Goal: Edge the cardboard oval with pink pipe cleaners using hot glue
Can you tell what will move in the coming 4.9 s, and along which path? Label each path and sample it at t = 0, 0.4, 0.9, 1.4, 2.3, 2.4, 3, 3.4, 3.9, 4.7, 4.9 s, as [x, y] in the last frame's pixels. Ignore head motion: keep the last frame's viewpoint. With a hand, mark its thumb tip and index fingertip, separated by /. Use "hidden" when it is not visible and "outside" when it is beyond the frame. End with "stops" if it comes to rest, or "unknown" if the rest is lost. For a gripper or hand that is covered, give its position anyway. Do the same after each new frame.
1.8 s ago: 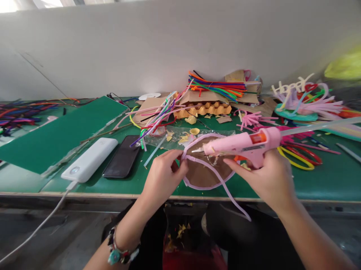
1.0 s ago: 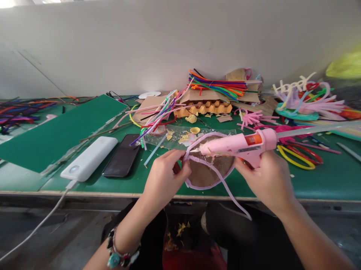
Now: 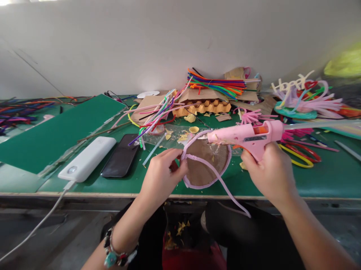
pink hot glue gun: [254, 136] [258, 135] [259, 133] [260, 131] [239, 136] [238, 136] [242, 137] stops
cardboard oval with pink pipe cleaner edging: [206, 160] [207, 161] [206, 160] [204, 159] [196, 157] [197, 159] [210, 160] [210, 167] [211, 171] [214, 172] [215, 172]
left hand: [182, 161]/[186, 165] [182, 161]/[186, 166] [182, 161]/[185, 166] [182, 160]/[184, 165] [175, 157]/[177, 162] [176, 157]/[178, 161] [189, 163]/[191, 168] [190, 166]/[192, 173] [191, 169]/[193, 178] [193, 171]/[195, 175] [195, 169]/[196, 174]
right hand: [247, 150]/[260, 157] [238, 148]/[254, 154] [248, 146]/[253, 148] [250, 146]/[255, 146] [236, 144]/[237, 141] [235, 146]/[238, 142] [208, 166]/[208, 158] [208, 160]/[208, 164] [208, 156]/[207, 162] [213, 156]/[212, 165] [213, 154]/[213, 155]

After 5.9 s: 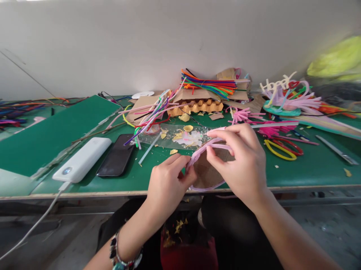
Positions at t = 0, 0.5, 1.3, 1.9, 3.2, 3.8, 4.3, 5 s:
cardboard oval with pink pipe cleaner edging: [208, 167] [208, 167] [212, 166] [207, 162] [210, 166] [213, 177] [213, 179] [210, 180]
left hand: [188, 166]/[190, 172] [190, 166]/[194, 165] [186, 162]/[187, 176] [187, 164]/[183, 180] [194, 167]/[194, 177] [195, 176]/[193, 182] [189, 176]/[189, 182] [188, 171]/[186, 183]
right hand: [213, 146]/[208, 138] [212, 143]/[206, 140] [202, 148]/[191, 146] [210, 149]/[204, 150] [213, 147]/[207, 144] [207, 156]/[201, 157] [203, 156]/[203, 159] [196, 161]/[200, 167]

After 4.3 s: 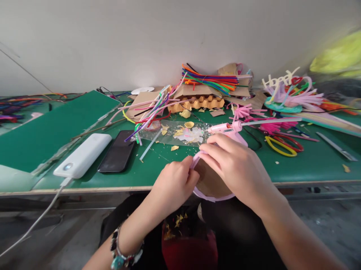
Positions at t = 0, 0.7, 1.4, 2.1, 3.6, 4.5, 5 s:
cardboard oval with pink pipe cleaner edging: [215, 174] [211, 176] [212, 175] [221, 171] [212, 157] [207, 157] [206, 158]
left hand: [191, 171]/[191, 178] [190, 167]/[187, 179] [178, 150]/[181, 157] [162, 140]/[150, 170] [184, 156]/[184, 164] [182, 153]/[181, 160] [178, 153]/[179, 160]
right hand: [205, 152]/[205, 155] [199, 157]/[201, 162] [202, 157]/[201, 160] [217, 148]/[217, 149] [199, 180]/[193, 189] [216, 163]/[224, 175] [241, 145]/[241, 164]

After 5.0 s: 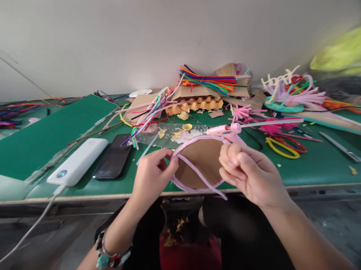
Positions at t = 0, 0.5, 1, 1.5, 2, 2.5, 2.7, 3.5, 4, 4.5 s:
pink hot glue gun: [230, 131] [230, 132] [263, 118] [224, 142] [223, 142] [229, 138] [232, 136] [241, 132] [243, 131] [246, 130]
cardboard oval with pink pipe cleaner edging: [203, 164] [197, 163] [196, 156] stops
right hand: [239, 151]/[240, 171] [230, 140]/[238, 132] [247, 133]/[254, 137] [215, 153]/[236, 163] [221, 152]/[232, 162] [226, 150]/[236, 159] [229, 148]/[238, 160] [235, 146]/[237, 148] [226, 143]/[238, 151] [236, 144]/[238, 142]

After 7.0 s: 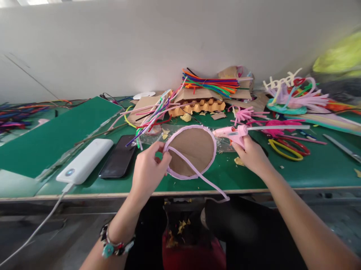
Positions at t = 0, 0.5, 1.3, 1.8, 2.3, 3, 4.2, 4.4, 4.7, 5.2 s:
cardboard oval with pink pipe cleaner edging: [190, 152] [190, 153] [202, 155] [204, 166] [207, 172] [211, 173] [214, 177] [217, 179] stops
left hand: [166, 154]/[169, 154] [166, 154]/[168, 154] [179, 157]/[181, 158] [180, 159]/[184, 160] [188, 162]/[190, 165] [192, 167]/[193, 163] [192, 169]/[195, 172] [202, 172]/[201, 173] [198, 170]/[202, 168] [201, 171]/[199, 172]
right hand: [232, 143]/[233, 137] [258, 145]/[258, 144] [192, 164]/[194, 157] [204, 155]/[203, 157] [205, 153]/[206, 157] [207, 151]/[203, 148] [205, 151]/[206, 150] [208, 151]/[207, 150] [206, 155]/[202, 157] [204, 158]/[199, 156]

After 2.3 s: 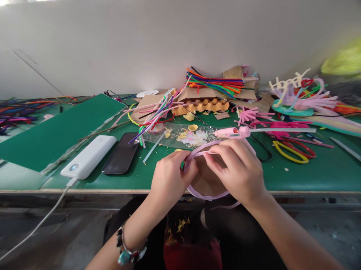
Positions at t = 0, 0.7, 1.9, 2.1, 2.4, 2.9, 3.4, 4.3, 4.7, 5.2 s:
cardboard oval with pink pipe cleaner edging: [211, 172] [215, 173] [217, 177] [221, 179] [222, 184] [221, 182] [219, 179] [225, 186] [222, 183] [224, 183]
left hand: [192, 161]/[193, 165] [195, 166]/[197, 162] [195, 168]/[198, 171] [206, 172]/[204, 172] [202, 169]/[205, 168] [205, 171]/[202, 171] [199, 166]/[200, 169] [208, 175]/[202, 181] [204, 173]/[200, 184] [198, 172]/[192, 181]
right hand: [209, 153]/[210, 156] [211, 150]/[208, 147] [209, 150]/[210, 149] [213, 151]/[211, 150] [210, 155]/[206, 156] [208, 157]/[203, 156] [213, 151]/[212, 144] [216, 154]/[215, 152] [210, 163]/[205, 159] [217, 159]/[217, 152]

